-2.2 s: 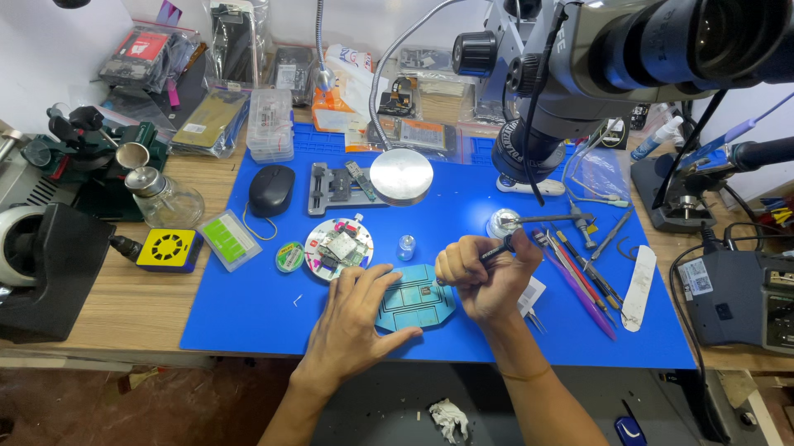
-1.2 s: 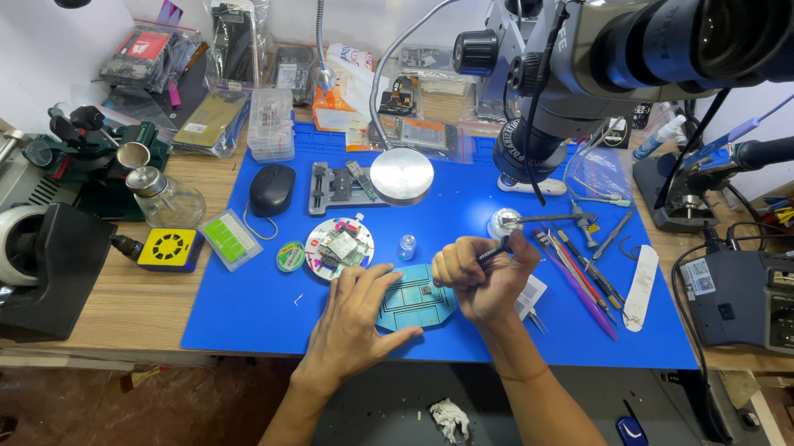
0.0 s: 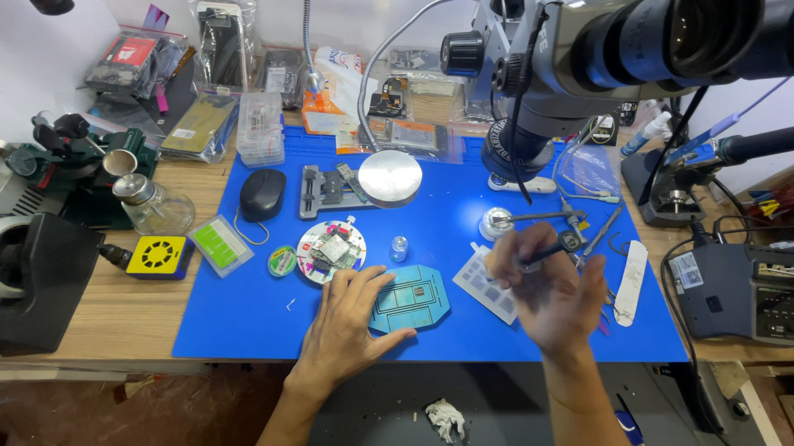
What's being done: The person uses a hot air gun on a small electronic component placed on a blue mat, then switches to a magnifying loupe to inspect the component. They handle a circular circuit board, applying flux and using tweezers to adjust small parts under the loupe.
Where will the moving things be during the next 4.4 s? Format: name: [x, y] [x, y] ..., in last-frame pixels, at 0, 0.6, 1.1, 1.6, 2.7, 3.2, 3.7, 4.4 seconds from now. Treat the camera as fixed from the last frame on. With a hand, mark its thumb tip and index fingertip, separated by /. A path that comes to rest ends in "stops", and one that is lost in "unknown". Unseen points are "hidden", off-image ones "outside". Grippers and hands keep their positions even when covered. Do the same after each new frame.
black hot air gun: [752, 146] [752, 146] [778, 130] [658, 279] [552, 276] [542, 279] stops
slim black-handled precision tool: [541, 254] [594, 271] [594, 271] hidden hidden hidden hidden hidden
right hand: [595, 258]/[528, 267] [632, 210]/[674, 184] outside [691, 246]/[704, 257] [549, 251]/[569, 253] [533, 257]/[559, 257] stops

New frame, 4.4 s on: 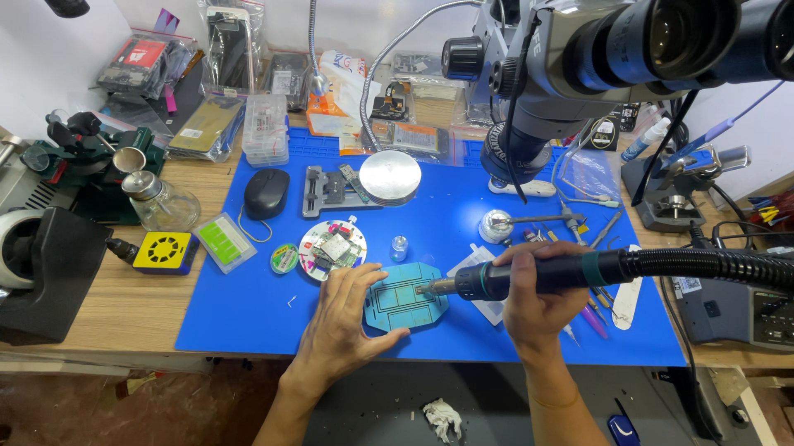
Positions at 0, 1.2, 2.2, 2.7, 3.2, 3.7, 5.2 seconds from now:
left hand: [405, 332]/[386, 275] [404, 331]/[385, 271] [371, 291]/[365, 267] [362, 286]/[360, 264] stops
right hand: [520, 254]/[543, 254] [523, 255]/[545, 254] [516, 251]/[537, 248] [507, 252]/[528, 247] [516, 247]/[538, 244] stops

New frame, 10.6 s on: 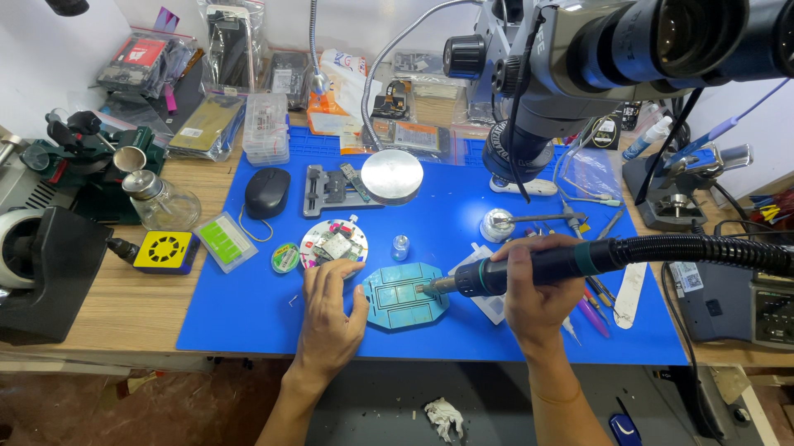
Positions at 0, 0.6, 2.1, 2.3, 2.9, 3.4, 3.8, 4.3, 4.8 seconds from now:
black hot air gun: [527, 270] [525, 270] [521, 270] [520, 270] [524, 271] [525, 270] [526, 272] [627, 282] outside
left hand: [357, 289]/[362, 266] [357, 289]/[362, 267] [357, 290]/[362, 267] [357, 290]/[361, 267] [356, 290]/[361, 267] [356, 290]/[361, 267] [363, 292]/[365, 269] [411, 331]/[387, 267] [411, 332]/[387, 269]
right hand: [514, 246]/[535, 242] [512, 248]/[530, 244] [509, 248]/[529, 246] [508, 249]/[529, 245] [511, 248]/[532, 245] [513, 247]/[536, 245] [515, 251]/[536, 246] [638, 254]/[660, 262] outside

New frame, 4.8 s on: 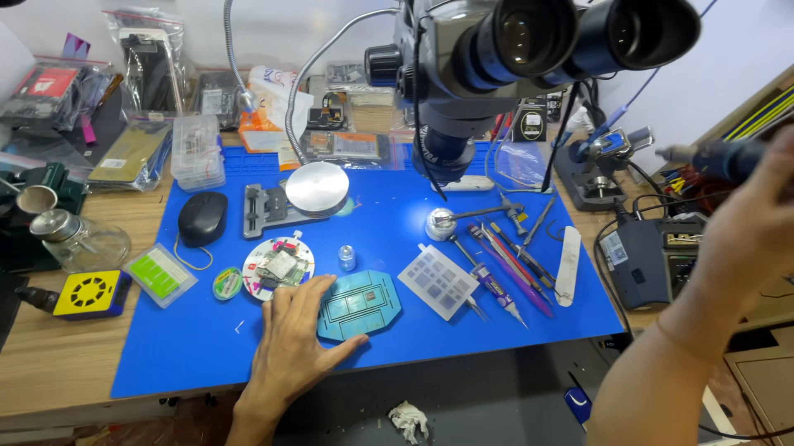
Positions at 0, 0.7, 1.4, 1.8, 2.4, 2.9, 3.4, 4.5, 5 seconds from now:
black hot air gun: [742, 159] [670, 123] [652, 135] stops
white handheld magnifying loupe: [466, 183] [466, 183] [466, 183] [466, 183] [466, 183] [466, 183] [466, 183] [426, 305] [391, 323]
left hand: [364, 341]/[334, 281] [364, 344]/[337, 284] [361, 347]/[338, 288] [359, 346]/[337, 289] [355, 345]/[336, 290] [353, 343]/[334, 290] [312, 303]/[320, 311] [359, 343]/[337, 287] [358, 343]/[336, 291]
right hand: [789, 136]/outside [659, 105]/[691, 114] [605, 185]/[609, 187] [490, 264]/[490, 254] [487, 263]/[481, 254] [550, 242]/[545, 234] [488, 207]/[475, 199] [420, 314]/[414, 300] [383, 332]/[390, 307]

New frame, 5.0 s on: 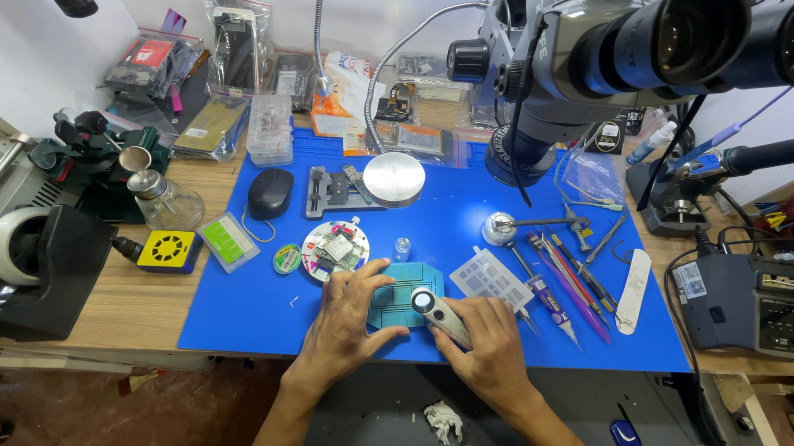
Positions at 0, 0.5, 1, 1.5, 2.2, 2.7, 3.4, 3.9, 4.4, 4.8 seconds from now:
teal octagonal work pad: [404, 296] [404, 296] [404, 296] [404, 296] [400, 301] [400, 301] [432, 317] [443, 322] stops
white handheld magnifying loupe: [444, 320] [443, 320] [443, 319] [442, 320] [604, 259] [602, 245] [622, 258] stops
round white holder with circuit board: [335, 250] [335, 250] [335, 250] [335, 250] [335, 250] [335, 253] [338, 257] [355, 285] [382, 272] [381, 272]
small clear bottle: [402, 250] [402, 250] [402, 250] [402, 250] [402, 250] [402, 250] [402, 250] [413, 232] [423, 217] [423, 217]
left hand: [407, 334]/[392, 280] [407, 334]/[393, 281] [407, 334]/[393, 281] [407, 334]/[393, 281] [412, 328]/[390, 281] [341, 279]/[330, 231] [345, 295]/[321, 226] [364, 327]/[337, 254] [397, 311]/[368, 248] [383, 285]/[399, 255]
right hand: [434, 327]/[444, 303] [434, 327]/[442, 304] [434, 326]/[442, 301] [431, 327]/[440, 302] [599, 255]/[610, 254] [554, 250]/[568, 233] [447, 353]/[452, 267] [401, 246]/[409, 225] [422, 261]/[422, 246] [439, 339]/[440, 278]

